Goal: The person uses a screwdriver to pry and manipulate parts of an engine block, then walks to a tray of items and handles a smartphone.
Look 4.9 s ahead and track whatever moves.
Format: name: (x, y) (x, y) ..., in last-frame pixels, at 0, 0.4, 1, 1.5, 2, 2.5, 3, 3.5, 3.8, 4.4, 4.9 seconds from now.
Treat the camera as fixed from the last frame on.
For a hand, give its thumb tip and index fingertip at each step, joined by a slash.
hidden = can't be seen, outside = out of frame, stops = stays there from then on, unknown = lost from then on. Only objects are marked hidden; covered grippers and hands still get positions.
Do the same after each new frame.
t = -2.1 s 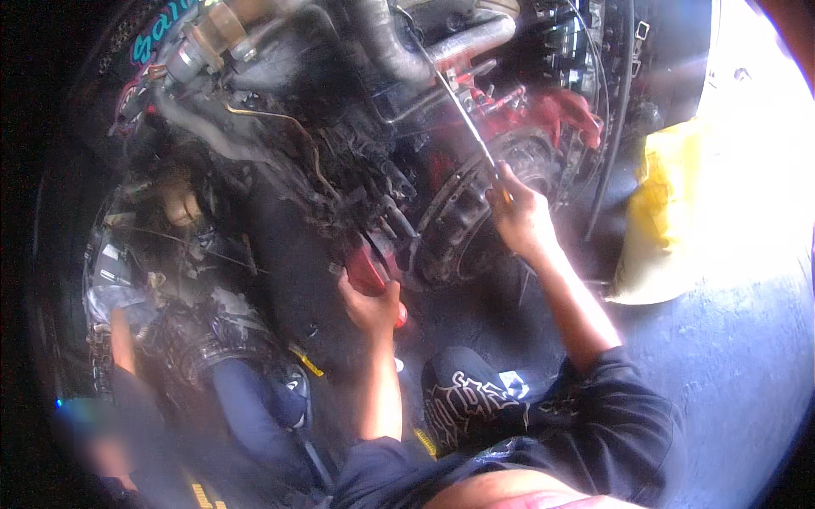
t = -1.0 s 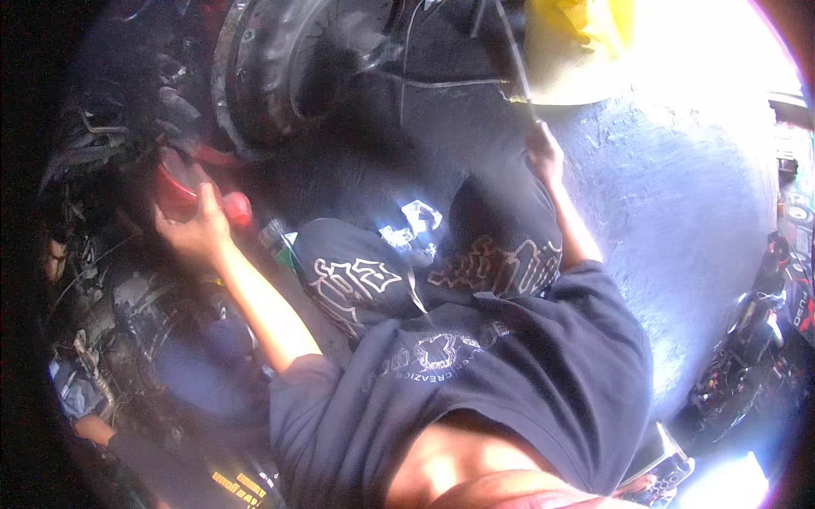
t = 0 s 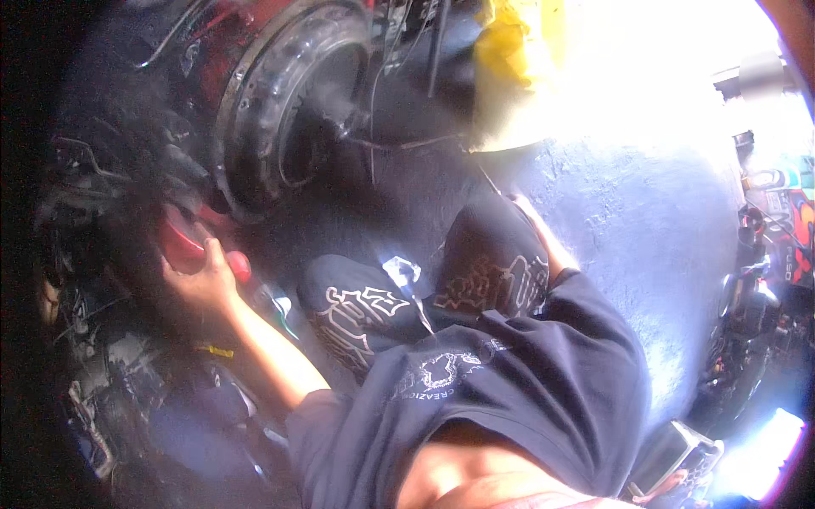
long screwdriver with amber handle: (494, 186) (476, 183) (419, 129) (259, 12) (259, 30) (244, 32) (244, 30) (238, 14) (238, 23) (251, 22) (252, 20)
left hand: (206, 237)/(164, 253) (208, 239)/(162, 257) (196, 271)/(157, 283) (203, 267)/(159, 282) (201, 276)/(163, 283) (202, 280)/(165, 286) (204, 276)/(167, 282) stops
right hand: (493, 197)/(499, 200) (504, 219)/(508, 212) (542, 190)/(548, 175) (329, 59)/(314, 26) (326, 93)/(310, 64) (299, 69)/(285, 58) (296, 67)/(284, 54) (291, 49)/(285, 37) (295, 77)/(287, 49) (306, 68)/(303, 45) (307, 60)/(303, 39)

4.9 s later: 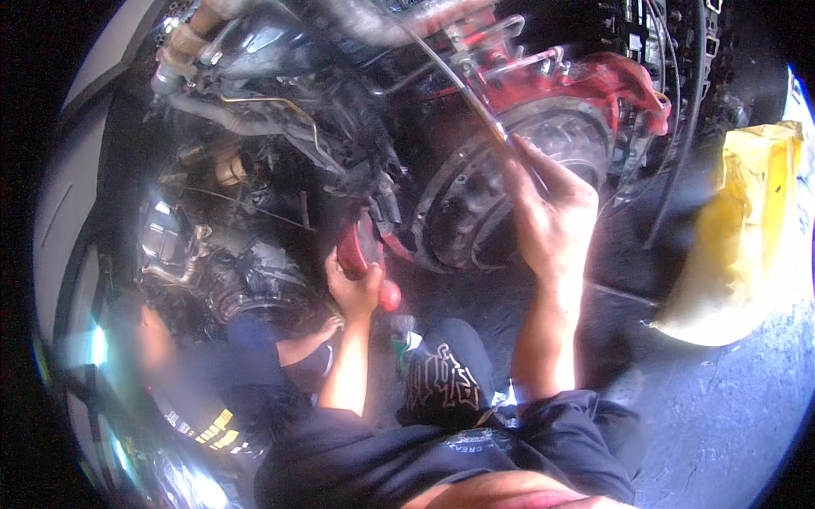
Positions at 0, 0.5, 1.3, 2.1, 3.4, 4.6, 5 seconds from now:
long screwdriver with amber handle: (474, 102) (478, 91) (475, 106) (476, 96) (492, 83) (471, 98) (470, 96)
right hand: (513, 164)/(520, 139) (516, 151)/(522, 130) (505, 161)/(512, 141) (513, 156)/(519, 135) (528, 127)/(531, 111) (499, 148)/(503, 126) (494, 146)/(505, 124)

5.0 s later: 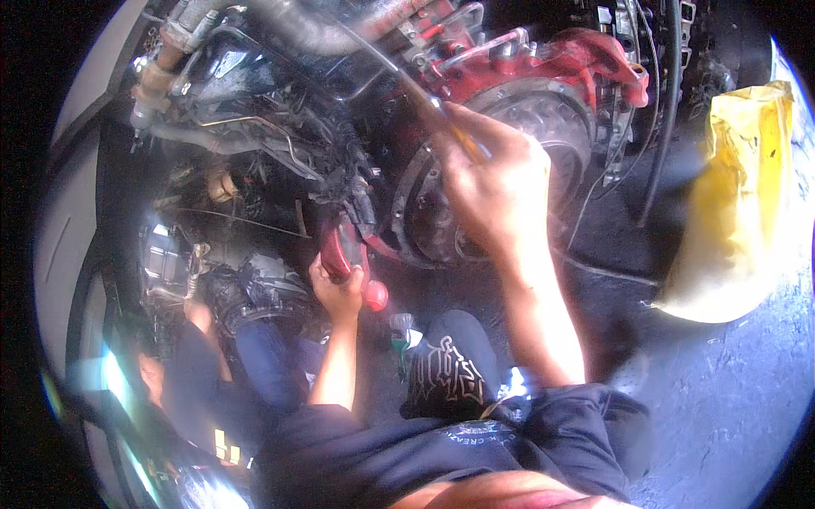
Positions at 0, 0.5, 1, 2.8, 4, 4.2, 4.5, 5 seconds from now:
long screwdriver with amber handle: (414, 89) (422, 81) (421, 98) (432, 77) (429, 87) (432, 85) (438, 85) (445, 85)
right hand: (442, 136)/(456, 112) (452, 125)/(464, 102) (454, 146)/(462, 125) (464, 121)/(477, 98) (469, 140)/(477, 114) (472, 141)/(481, 116) (474, 137)/(482, 109) (488, 131)/(488, 108)

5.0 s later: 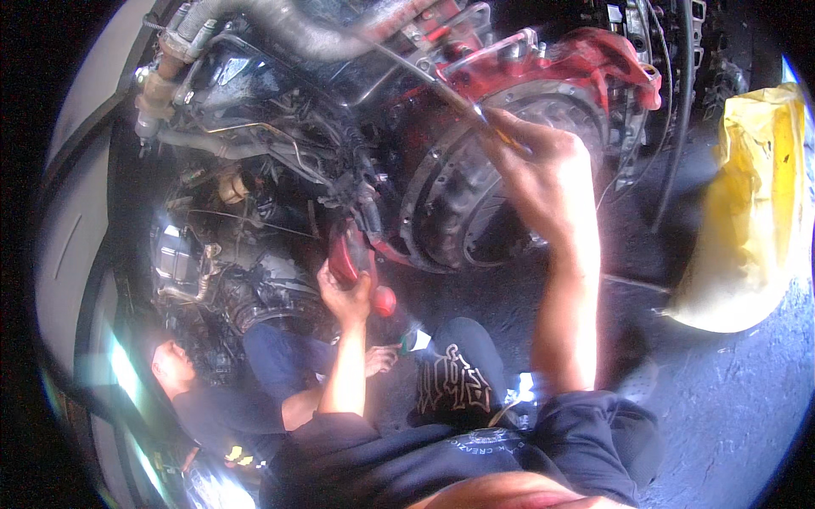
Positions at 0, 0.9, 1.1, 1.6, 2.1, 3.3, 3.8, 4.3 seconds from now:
long screwdriver with amber handle: (448, 94) (425, 84) (432, 85) (458, 75) (425, 98) (418, 104) stops
right hand: (492, 141)/(493, 117) (466, 136)/(464, 116) (474, 140)/(481, 114) (500, 124)/(504, 101) (454, 146)/(461, 123) (446, 162)/(453, 136) (451, 163)/(456, 128) (441, 172)/(448, 132)

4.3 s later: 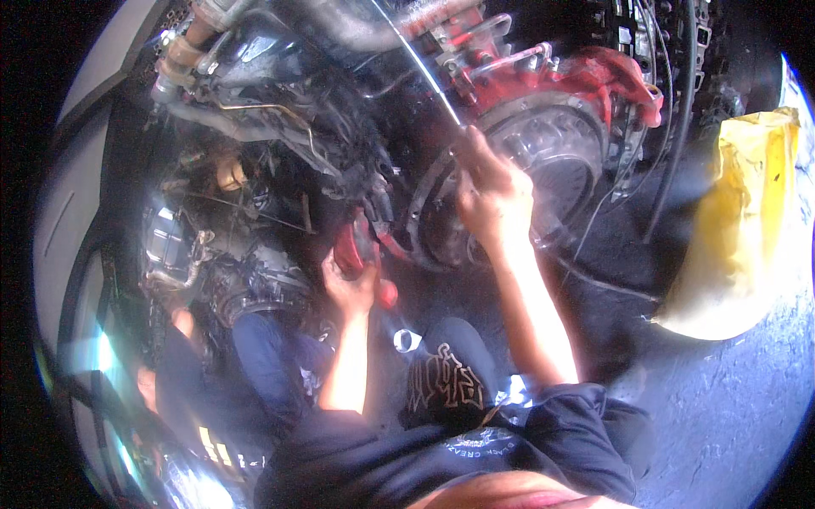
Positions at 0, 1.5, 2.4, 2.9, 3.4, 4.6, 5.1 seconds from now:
long screwdriver with amber handle: (443, 99) (459, 94) (492, 51) (514, 44) (547, 1) outside (548, 16)
left hand: (372, 260)/(342, 244) (366, 267)/(336, 249) (363, 276)/(332, 258) (366, 280)/(341, 260) (371, 277)/(340, 260) (369, 270)/(339, 257) (365, 272)/(341, 259)
right hand: (460, 168)/(469, 131) (490, 151)/(490, 113) (548, 102)/(542, 67) (569, 72)/(555, 41) (598, 18)/outside (594, 11)/outside (620, 61)/(601, 10)

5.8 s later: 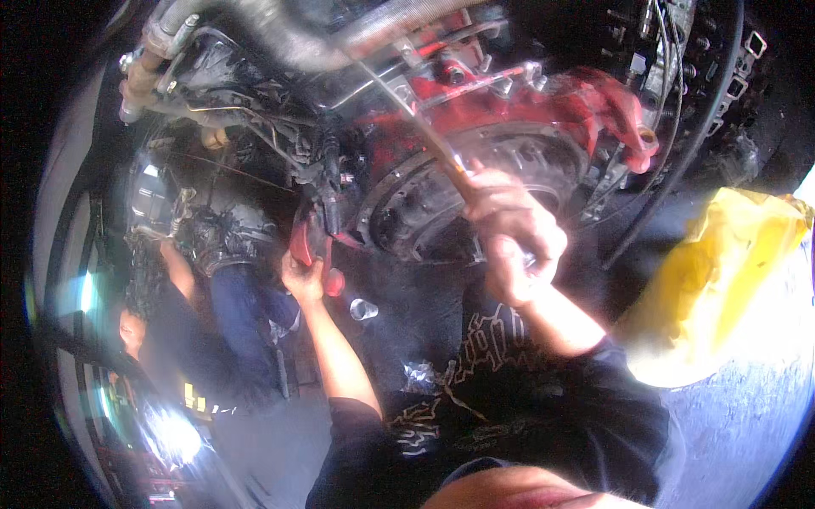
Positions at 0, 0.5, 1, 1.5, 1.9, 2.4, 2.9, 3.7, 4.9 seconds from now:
long screwdriver with amber handle: (427, 134) (450, 146) (431, 146) (401, 117) (406, 123) (412, 109) (416, 115) (409, 79) (400, 100)
left hand: (317, 259)/(296, 244) (317, 259)/(287, 247) (444, 186)/(403, 123) (486, 186)/(481, 169) (476, 187)/(471, 174) (491, 176)/(481, 161) (493, 180)/(487, 163) (502, 143)/(482, 133) (486, 165)/(470, 152)
right hand: (485, 244)/(477, 238) (498, 225)/(502, 194) (463, 226)/(477, 184) (477, 223)/(484, 187) (474, 219)/(477, 189) (483, 206)/(483, 184) (487, 203)/(489, 178) (493, 173)/(494, 151) (480, 200)/(477, 179)

